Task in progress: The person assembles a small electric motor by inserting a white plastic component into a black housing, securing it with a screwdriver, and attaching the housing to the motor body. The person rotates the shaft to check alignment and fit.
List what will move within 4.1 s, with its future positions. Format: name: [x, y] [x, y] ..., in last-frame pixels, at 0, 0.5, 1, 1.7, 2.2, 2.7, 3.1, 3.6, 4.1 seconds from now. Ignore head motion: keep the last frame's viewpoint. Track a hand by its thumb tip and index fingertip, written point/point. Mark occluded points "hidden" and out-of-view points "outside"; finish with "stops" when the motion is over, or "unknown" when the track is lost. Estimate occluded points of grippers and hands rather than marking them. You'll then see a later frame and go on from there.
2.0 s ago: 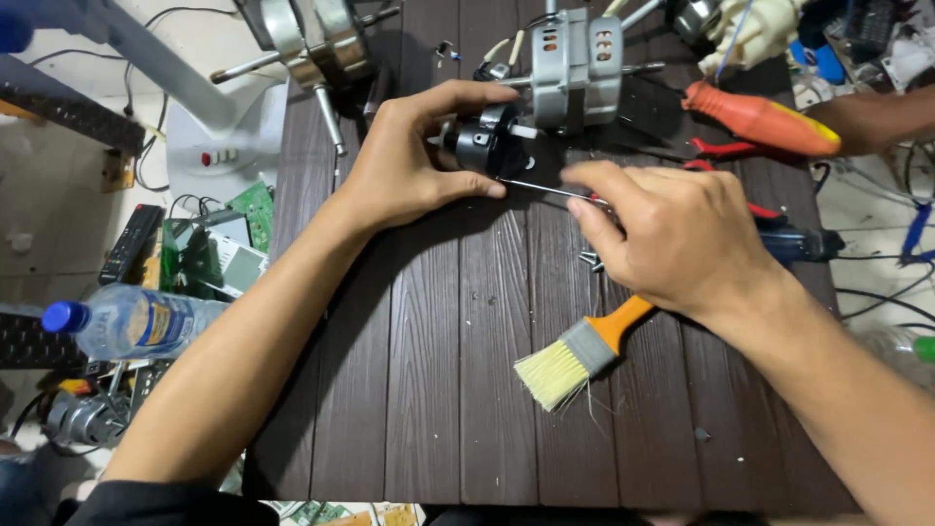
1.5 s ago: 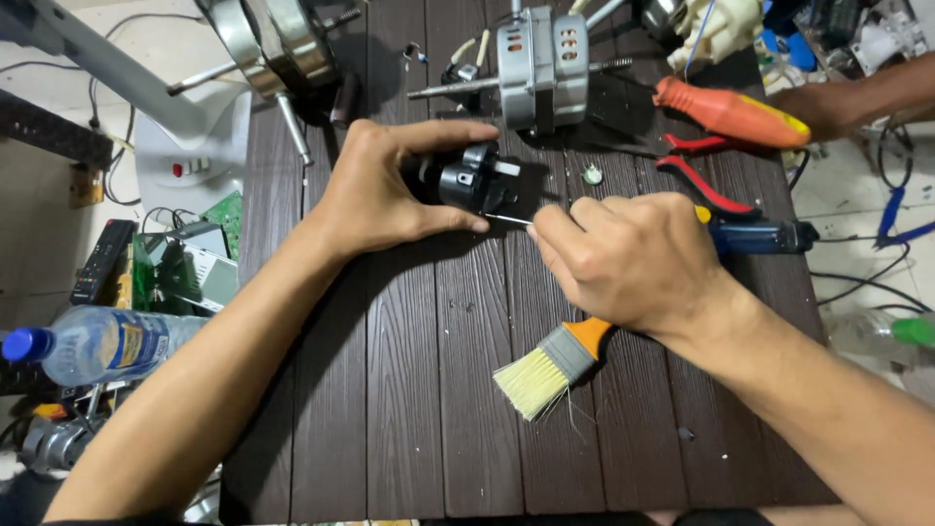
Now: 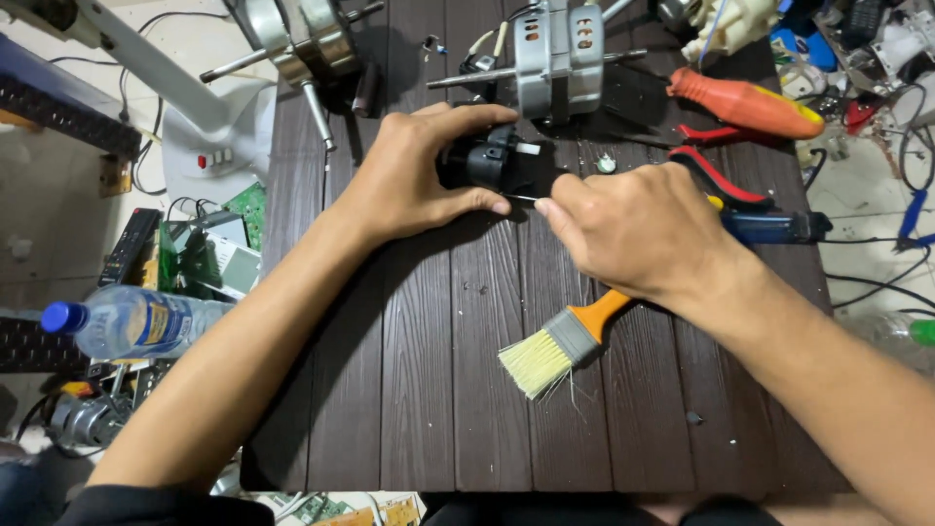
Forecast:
black plastic gearbox housing with white shaft: [489, 159] [484, 163] [487, 159] [434, 144] [407, 143] [362, 113] [376, 123] [400, 118] [432, 146]
screwdriver with dark red handle: [529, 199] [525, 203] [612, 202] [649, 144] [661, 130] [664, 127] [697, 125] [731, 104] [654, 172]
left hand: [512, 217]/[513, 117] [506, 225]/[514, 117] [504, 196]/[514, 113] [422, 149]/[463, 110] [374, 133]/[440, 106] [307, 105]/[392, 66] [320, 107]/[407, 76] [395, 112]/[419, 71] [430, 125]/[461, 116]
right hand: [545, 203]/[581, 217] [544, 207]/[582, 228] [606, 210]/[590, 207] [604, 131]/[589, 118] [626, 119]/[615, 110] [634, 112]/[615, 101] [658, 95]/[646, 79] [706, 91]/[670, 82] [633, 163]/[603, 164]

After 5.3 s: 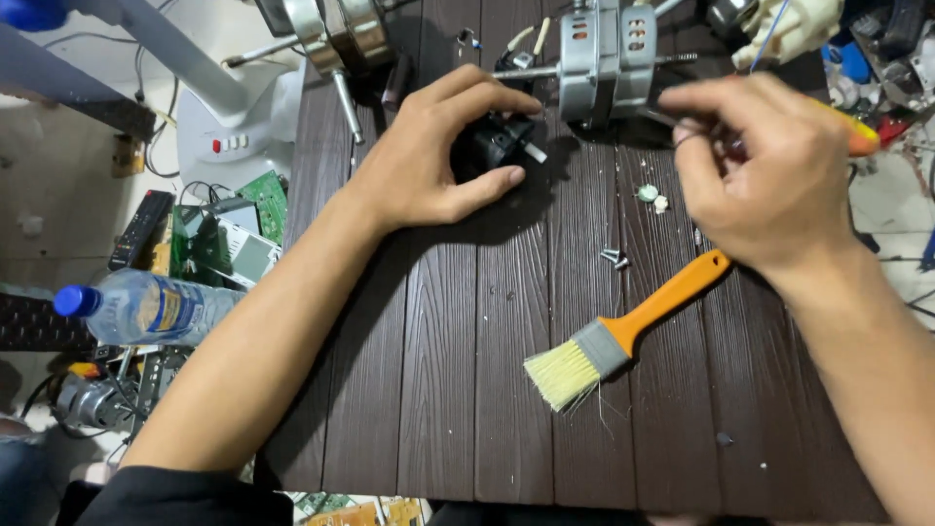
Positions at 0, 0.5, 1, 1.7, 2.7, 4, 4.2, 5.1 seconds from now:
black plastic gearbox housing with white shaft: [494, 145] [479, 137] [437, 86] [452, 47] [490, 98] [567, 108] [568, 94] [625, 19]
screwdriver with dark red handle: [719, 140] hidden hidden [665, 95] [662, 111] [661, 143] [669, 132] hidden
silver vented fan motor with wires: [606, 61] [627, 22] outside [594, 65] [580, 73] [560, 34] [554, 39] [564, 77]
left hand: [521, 173]/[535, 112] [475, 143]/[499, 101] [422, 87]/[435, 35] [476, 85]/outside [512, 164]/[486, 23] [549, 137]/[533, 60] [546, 131]/[526, 61] [536, 100]/[511, 12]

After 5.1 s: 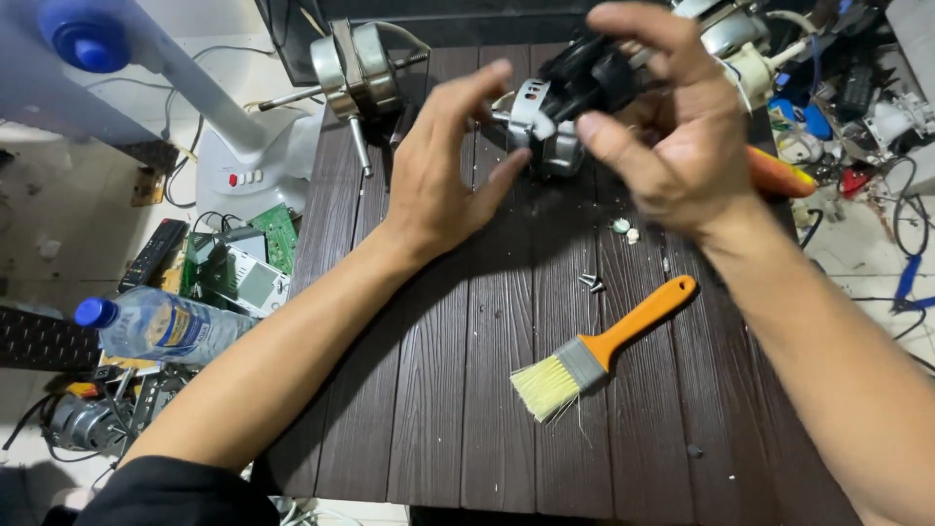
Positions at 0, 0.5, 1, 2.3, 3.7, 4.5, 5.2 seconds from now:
black plastic gearbox housing with white shaft: [589, 82] [664, 92] [662, 151] [620, 140] [637, 148] [632, 170] [637, 170]
screwdriver with dark red handle: hidden hidden [719, 183] [693, 192] [711, 198] [695, 217] [695, 216]
silver vented fan motor with wires: [544, 126] [552, 123] [552, 122] [549, 110] [565, 124] [565, 141] [566, 146]
left hand: [522, 144]/[499, 75] [582, 188]/[532, 56] [579, 174]/[533, 72] [585, 168]/[515, 56] [590, 190]/[541, 62] [592, 202]/[562, 82] [587, 201]/[562, 84]
right hand: [587, 120]/[604, 28] [659, 119]/[686, 39] [660, 184]/[687, 114] [621, 168]/[644, 117] [670, 159]/[671, 106] [620, 207]/[650, 127] [637, 190]/[640, 136]

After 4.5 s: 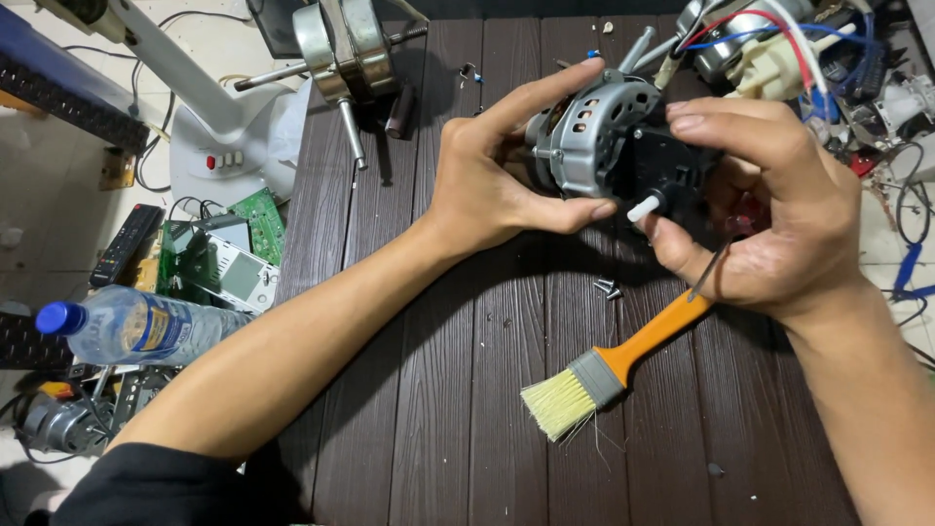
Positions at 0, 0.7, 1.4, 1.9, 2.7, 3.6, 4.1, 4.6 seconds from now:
black plastic gearbox housing with white shaft: [666, 172] [672, 173] [659, 158] [661, 156] [663, 167] [659, 176] [646, 185] [637, 166]
screwdriver with dark red handle: [738, 229] [737, 229] [718, 231] [724, 224] [730, 227] [733, 221] [713, 241] [710, 233]
silver vented fan motor with wires: [589, 137] [589, 142] [581, 137] [578, 136] [578, 139] [575, 145] [569, 150] [572, 140]
left hand: [616, 207]/[590, 69] [611, 205]/[588, 71] [605, 199]/[579, 69] [606, 196]/[577, 69] [597, 192]/[579, 74] [586, 183]/[582, 83] [576, 171]/[582, 84] [580, 152]/[571, 45]
right hand: [649, 214]/[691, 125] [670, 195]/[678, 134] [654, 178]/[664, 109] [650, 176]/[676, 99] [637, 200]/[683, 119] [645, 219]/[672, 121] [651, 206]/[639, 152] [640, 213]/[656, 108]

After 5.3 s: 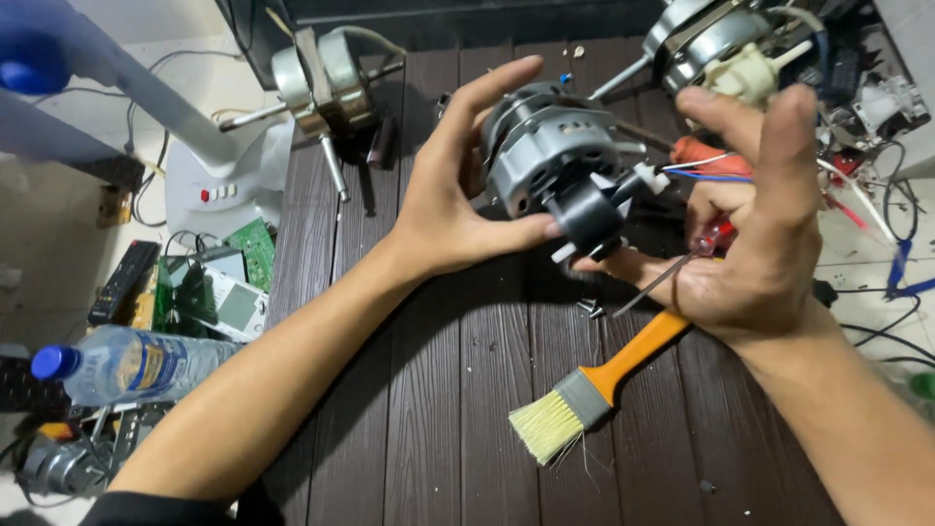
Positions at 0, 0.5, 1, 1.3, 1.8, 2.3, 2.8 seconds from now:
black plastic gearbox housing with white shaft: [587, 218] [604, 238] [640, 192] [630, 202] [580, 204] [591, 214] [599, 213]
screwdriver with dark red handle: [703, 247] [659, 266] [644, 264] [632, 270] [671, 272] [677, 281] [688, 265]
silver vented fan motor with wires: [548, 152] [554, 158] [570, 131] [557, 139] [541, 141] [534, 144] [537, 154]
left hand: [559, 226]/[527, 71] [577, 247]/[512, 83] [534, 158]/[548, 91] [525, 139]/[545, 86] [502, 116]/[522, 57] [487, 116]/[514, 61] [505, 144]/[514, 70]
right hand: [582, 260]/[805, 114] [576, 262]/[614, 174] [584, 233]/[672, 123] [547, 248]/[658, 125] [569, 241]/[606, 160] [570, 258]/[616, 170] [560, 286]/[658, 172]

